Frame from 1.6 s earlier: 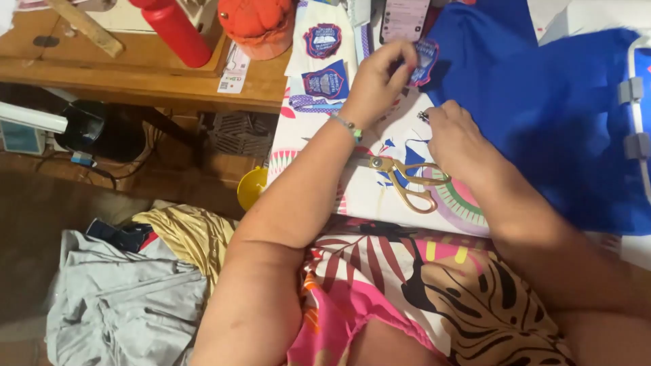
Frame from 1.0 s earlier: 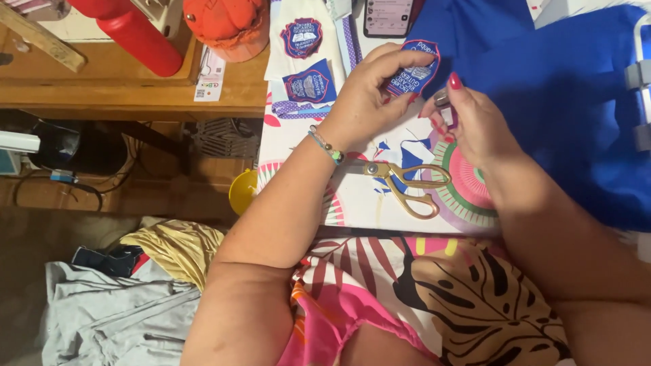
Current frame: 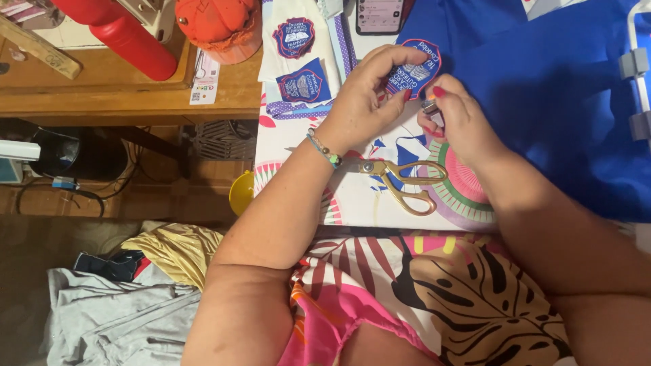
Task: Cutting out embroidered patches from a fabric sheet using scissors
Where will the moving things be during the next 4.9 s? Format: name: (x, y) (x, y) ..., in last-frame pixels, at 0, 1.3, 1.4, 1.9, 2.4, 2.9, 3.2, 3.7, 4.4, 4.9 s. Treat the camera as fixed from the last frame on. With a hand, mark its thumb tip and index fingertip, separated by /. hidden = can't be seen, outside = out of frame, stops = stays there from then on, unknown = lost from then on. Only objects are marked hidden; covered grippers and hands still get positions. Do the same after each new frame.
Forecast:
blue embroidered shield patch: (414, 69) (415, 76) (416, 77) (415, 77) (415, 78) (416, 81) (412, 89) (411, 72) (406, 71) (404, 73)
small purple lighter: (434, 115) (432, 113) (433, 113) (437, 110) (440, 106) (446, 103) (455, 84) (449, 105) (428, 115) (427, 111)
left hand: (400, 91)/(422, 58) (399, 100)/(427, 59) (399, 100)/(428, 59) (399, 101)/(426, 60) (399, 101)/(427, 59) (399, 101)/(430, 62) (410, 110)/(427, 67) (407, 73)/(401, 87) (400, 72)/(398, 81) (401, 73)/(394, 86)
right hand: (435, 93)/(432, 102) (434, 93)/(426, 94) (435, 92)/(428, 94) (440, 83)/(433, 91) (444, 80)/(436, 87) (454, 82)/(446, 84) (432, 87)/(440, 84) (453, 74)/(442, 94) (431, 94)/(424, 96) (431, 90)/(425, 93)

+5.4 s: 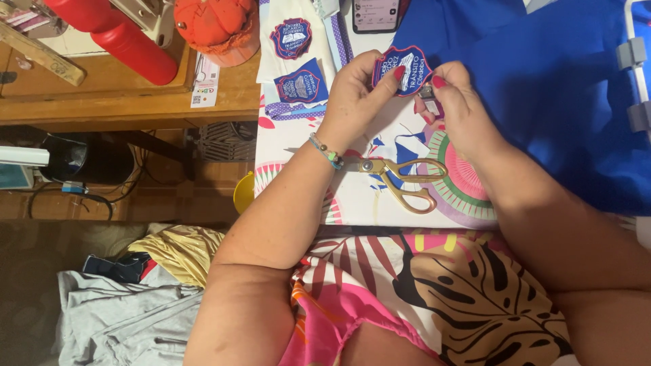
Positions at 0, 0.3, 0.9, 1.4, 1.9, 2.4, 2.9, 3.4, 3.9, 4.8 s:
blue embroidered shield patch: (401, 71) (401, 72) (402, 74) (414, 83) (401, 61) (401, 61) (402, 62) (402, 65) (405, 69) (407, 76)
small purple lighter: (430, 103) (435, 100) (450, 85) (456, 95) (445, 104) (424, 112) (422, 106) (430, 104) (433, 101) (441, 90)
left hand: (399, 70)/(392, 84) (400, 72)/(392, 85) (402, 74)/(390, 88) (407, 78)/(404, 84) (391, 66)/(390, 70) (393, 65)/(388, 75) (394, 66)/(388, 77) (394, 67)/(382, 81) (398, 72)/(385, 85) (403, 79)/(397, 86)
right hand: (435, 80)/(429, 86) (442, 78)/(438, 85) (461, 58)/(448, 65) (419, 102)/(423, 106) (448, 67)/(431, 97) (427, 90)/(422, 97) (428, 86)/(420, 90) (435, 78)/(431, 88) (440, 79)/(432, 85) (459, 61)/(437, 74)

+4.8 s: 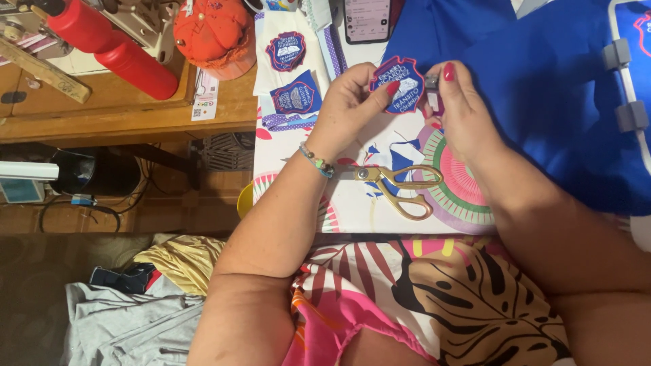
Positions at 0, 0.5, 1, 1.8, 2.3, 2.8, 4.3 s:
blue embroidered shield patch: (398, 84) (418, 81) (415, 80) (399, 71) stops
small purple lighter: (433, 97) (460, 83) (454, 94) (431, 116) (417, 118) (406, 122) (425, 105)
left hand: (394, 88)/(388, 95) (399, 90)/(399, 101) (411, 97)/(407, 112) (382, 72)/(379, 98) stops
right hand: (449, 69)/(429, 81) (436, 77)/(447, 89) (418, 87)/(428, 101) (428, 83)/(422, 110) (417, 97)/(402, 99) (407, 102)/(392, 97) (432, 79)/(423, 89)

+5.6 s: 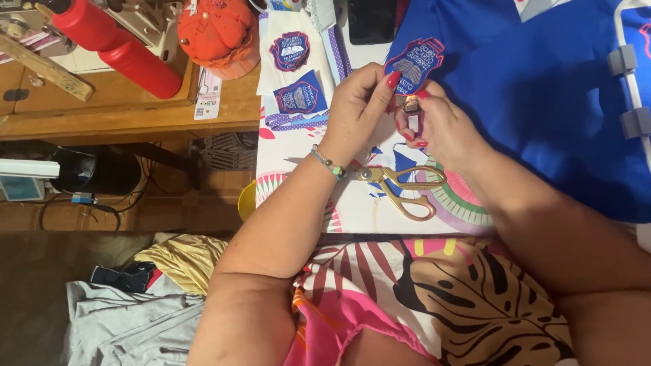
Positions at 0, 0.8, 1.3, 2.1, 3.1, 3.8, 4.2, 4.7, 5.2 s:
blue embroidered shield patch: (412, 67) (413, 70) (415, 71) (413, 81) (402, 66) (401, 68) (399, 67) (402, 71) (412, 75)
small purple lighter: (413, 117) (427, 107) (431, 103) (462, 83) (409, 116) (421, 111) (420, 109) (422, 108) (460, 85)
right hand: (415, 97)/(399, 91) (433, 88)/(422, 89) (439, 84)/(429, 84) (434, 80)/(442, 89) (410, 96)/(397, 99) (424, 90)/(410, 87) (426, 89)/(418, 90) (427, 87)/(422, 87) (429, 88)/(442, 92)

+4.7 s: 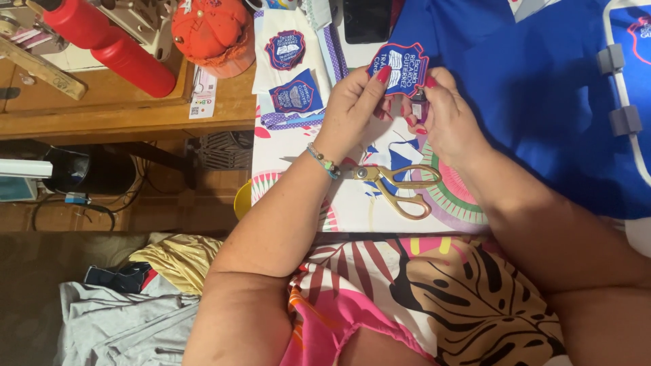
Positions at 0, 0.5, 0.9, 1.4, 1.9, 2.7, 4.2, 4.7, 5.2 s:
blue embroidered shield patch: (398, 69) (407, 74) (396, 68) (397, 68) (398, 68) (398, 70) (405, 81) (408, 77) (402, 78)
small purple lighter: (418, 107) (456, 84) (433, 114) (410, 117) (413, 113) (426, 103) (449, 93) (440, 99) (444, 95)
left hand: (384, 75)/(386, 103) (393, 86)/(375, 96) (380, 73)/(386, 96) (380, 74)/(385, 95) (381, 74)/(389, 96) (380, 74)/(388, 97) (385, 81)/(388, 85) (386, 81)/(394, 90) (377, 74)/(385, 81)
right hand: (422, 86)/(417, 85) (425, 87)/(438, 91) (429, 89)/(425, 100) (410, 98)/(389, 95) (415, 95)/(405, 90) (431, 82)/(426, 83) (415, 94)/(430, 105) (403, 100)/(407, 94) (412, 97)/(426, 105)

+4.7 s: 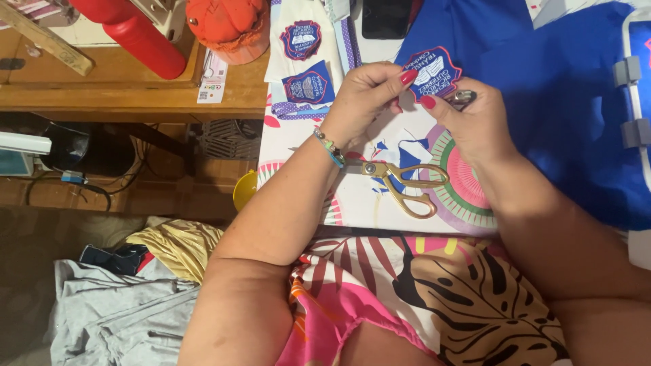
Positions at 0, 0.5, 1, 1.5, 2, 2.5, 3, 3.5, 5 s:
blue embroidered shield patch: (431, 74) (424, 75) (432, 70) (436, 68) (437, 66) (441, 68) (445, 68) (450, 71) (448, 76)
small purple lighter: (461, 100) (464, 95) (483, 84) (493, 80) (478, 90) (443, 106) (432, 106) (441, 104) (455, 99)
left hand: (409, 76)/(416, 87) (401, 69)/(407, 77) (406, 76)/(410, 77) (407, 80)/(413, 80) (411, 87)/(414, 84) (415, 85)/(419, 78) (414, 83)/(423, 74) (418, 89)/(427, 82) (417, 90)/(426, 82)
right hand: (423, 98)/(427, 92) (431, 96)/(444, 105) (451, 81)/(457, 87) (458, 70)/(462, 79) (482, 56)/(467, 69) (448, 83)/(442, 89) (442, 81)/(434, 84) (454, 74)/(446, 75) (466, 73)/(460, 76)

